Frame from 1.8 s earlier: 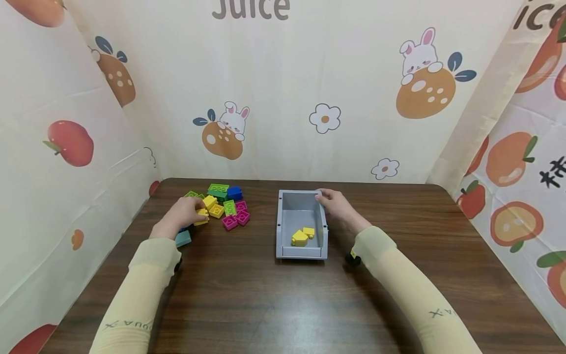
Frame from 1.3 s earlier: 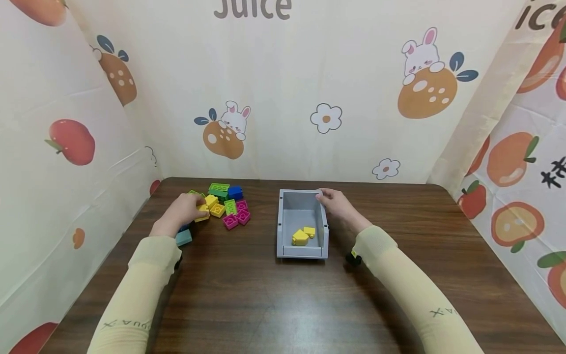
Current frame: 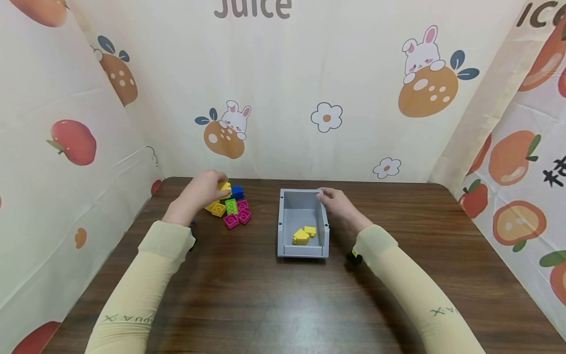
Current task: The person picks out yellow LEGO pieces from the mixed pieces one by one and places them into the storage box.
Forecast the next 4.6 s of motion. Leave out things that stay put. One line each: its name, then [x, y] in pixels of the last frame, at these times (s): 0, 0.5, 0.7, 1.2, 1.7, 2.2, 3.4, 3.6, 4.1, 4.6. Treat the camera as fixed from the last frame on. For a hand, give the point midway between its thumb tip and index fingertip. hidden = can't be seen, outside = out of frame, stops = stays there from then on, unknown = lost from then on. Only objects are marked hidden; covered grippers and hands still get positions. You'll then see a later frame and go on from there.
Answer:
yellow LEGO brick: [225, 188] [242, 182] [250, 181] [274, 185] [292, 197] [302, 206] [303, 221] [303, 222] [297, 222] [297, 222]
left hand: [227, 188] [244, 183] [253, 183] [278, 188] [296, 200] [305, 208] [305, 223] [305, 222] [305, 218] [303, 212]

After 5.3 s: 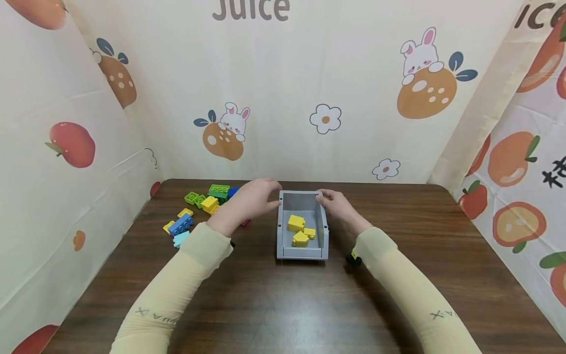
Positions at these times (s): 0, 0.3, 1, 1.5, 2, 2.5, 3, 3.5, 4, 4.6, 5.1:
left hand: [281, 199] [270, 194] [241, 186] [220, 184] [209, 187] [200, 191] [203, 194] [209, 200] [210, 202] [208, 200] [208, 197]

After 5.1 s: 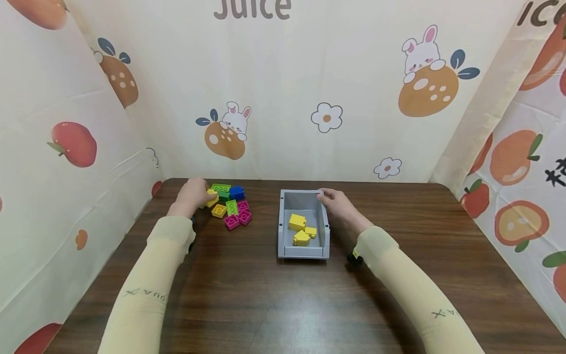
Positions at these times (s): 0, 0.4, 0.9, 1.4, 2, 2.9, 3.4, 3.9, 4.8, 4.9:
yellow LEGO brick: [213, 197] [213, 193] [219, 187] [231, 184] [243, 182] [270, 186] [284, 201] [293, 212] [297, 230] [297, 231]
left hand: [210, 196] [212, 192] [218, 188] [229, 185] [242, 183] [270, 187] [285, 202] [296, 215] [303, 223] [303, 224]

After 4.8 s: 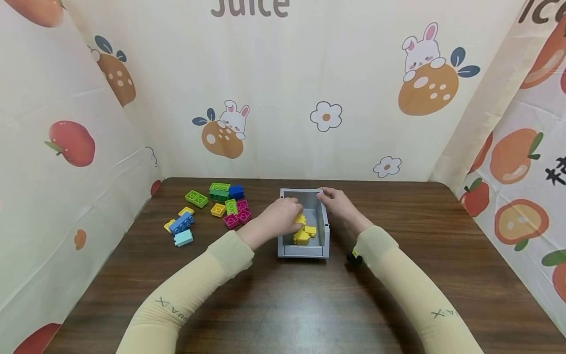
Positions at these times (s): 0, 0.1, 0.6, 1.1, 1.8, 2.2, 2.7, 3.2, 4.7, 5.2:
left hand: [302, 222] [302, 222] [301, 224] [301, 224] [300, 223] [294, 216] [281, 206] [260, 202] [221, 203] [221, 206]

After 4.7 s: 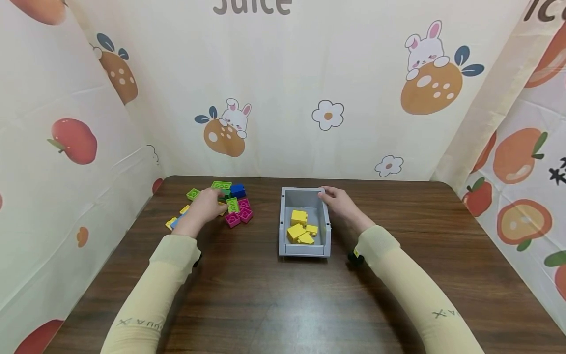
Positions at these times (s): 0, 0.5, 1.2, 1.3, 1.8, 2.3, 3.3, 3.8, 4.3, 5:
dark yellow square LEGO brick: [222, 207] [222, 207] [222, 207] [222, 207] [221, 202] [229, 197] [253, 189] [265, 190] [279, 196] [296, 204]
left hand: [223, 201] [223, 204] [223, 209] [223, 209] [221, 203] [230, 196] [255, 189] [269, 191] [283, 199] [301, 208]

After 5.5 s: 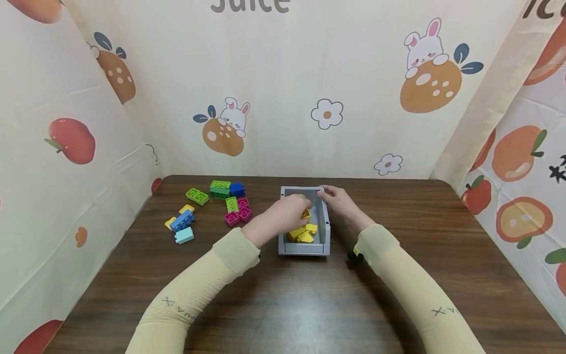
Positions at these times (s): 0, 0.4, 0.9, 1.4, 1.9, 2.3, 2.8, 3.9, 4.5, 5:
dark yellow square LEGO brick: [306, 214] [314, 224] [316, 228] stops
left hand: [310, 216] [316, 225] [321, 230] [321, 228] [322, 229] [321, 228] [318, 225] [284, 217] [251, 212] [220, 205]

